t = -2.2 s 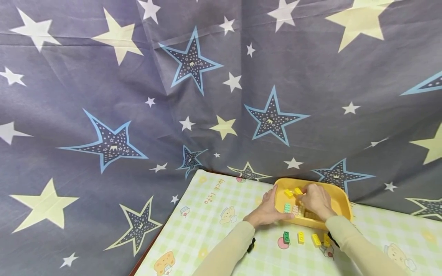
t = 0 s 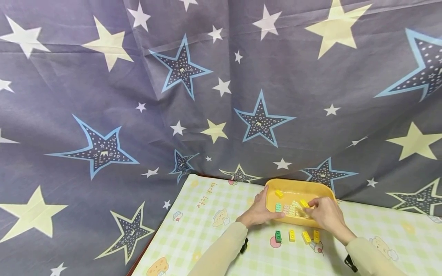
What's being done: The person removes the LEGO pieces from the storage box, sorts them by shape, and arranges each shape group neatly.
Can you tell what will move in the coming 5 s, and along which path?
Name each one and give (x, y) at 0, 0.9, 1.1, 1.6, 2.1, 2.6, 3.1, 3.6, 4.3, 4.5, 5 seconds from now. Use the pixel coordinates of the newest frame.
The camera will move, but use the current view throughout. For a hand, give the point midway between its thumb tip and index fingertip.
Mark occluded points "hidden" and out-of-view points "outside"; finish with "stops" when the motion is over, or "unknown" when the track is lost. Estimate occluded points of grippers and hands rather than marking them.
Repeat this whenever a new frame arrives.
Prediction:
small yellow LEGO brick: (304, 204) (319, 214) (322, 217) (330, 222) (336, 229) (332, 233) stops
right hand: (299, 207) (314, 217) (317, 220) (323, 225) (329, 233) (326, 237) (326, 239) (325, 240) (325, 241) (325, 241) (328, 234)

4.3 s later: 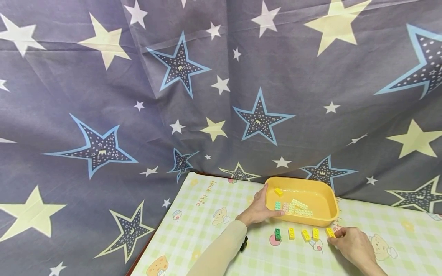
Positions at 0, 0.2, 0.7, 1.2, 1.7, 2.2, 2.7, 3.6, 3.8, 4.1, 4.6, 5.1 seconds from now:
small yellow LEGO brick: (278, 192) (278, 192) (278, 192) (278, 192) (278, 192) (278, 192) (278, 192) (278, 191) (278, 191) (278, 190) (281, 190) (291, 192)
right hand: (324, 239) (324, 239) (327, 232) (318, 219) (301, 206) (283, 197) (278, 194) (276, 195) (274, 194) (275, 194) (278, 193) (287, 196)

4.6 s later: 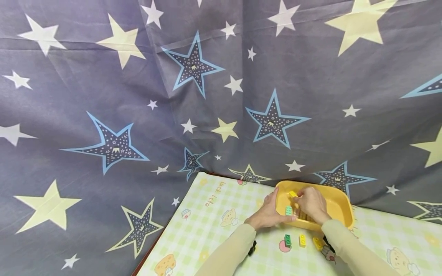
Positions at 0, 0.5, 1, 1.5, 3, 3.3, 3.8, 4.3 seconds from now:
small yellow LEGO brick: (293, 194) (303, 197) (313, 204) (325, 210) (364, 234) (364, 238) (363, 240) (362, 241)
right hand: (289, 197) (298, 201) (309, 208) (320, 213) (358, 237) (359, 244) (359, 249) (358, 250)

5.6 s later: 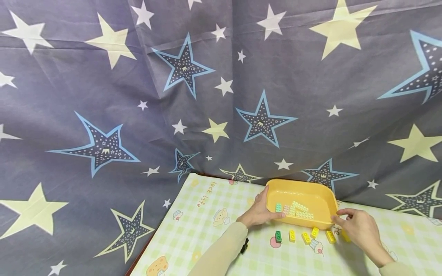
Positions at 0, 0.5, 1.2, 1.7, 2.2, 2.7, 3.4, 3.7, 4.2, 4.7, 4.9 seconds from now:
long pale yellow LEGO brick: (300, 206) (300, 206) (300, 206) (300, 206) (300, 206) (300, 205) (300, 202) (300, 202) (301, 205) (303, 215) (301, 221)
right hand: (328, 213) (312, 207) (301, 206) (298, 208) (296, 208) (296, 207) (296, 204) (296, 204) (298, 208) (299, 219) (297, 226)

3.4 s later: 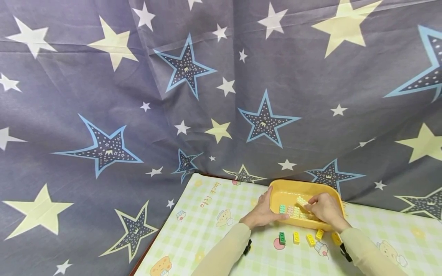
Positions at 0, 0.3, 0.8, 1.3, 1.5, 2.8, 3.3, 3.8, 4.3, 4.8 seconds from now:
long pale yellow LEGO brick: (305, 203) (304, 203) (306, 206) (307, 217) (306, 223) (288, 259) stops
right hand: (300, 205) (300, 205) (302, 210) (303, 220) (301, 228) (283, 263) (282, 263) (286, 251) (305, 223) (309, 212)

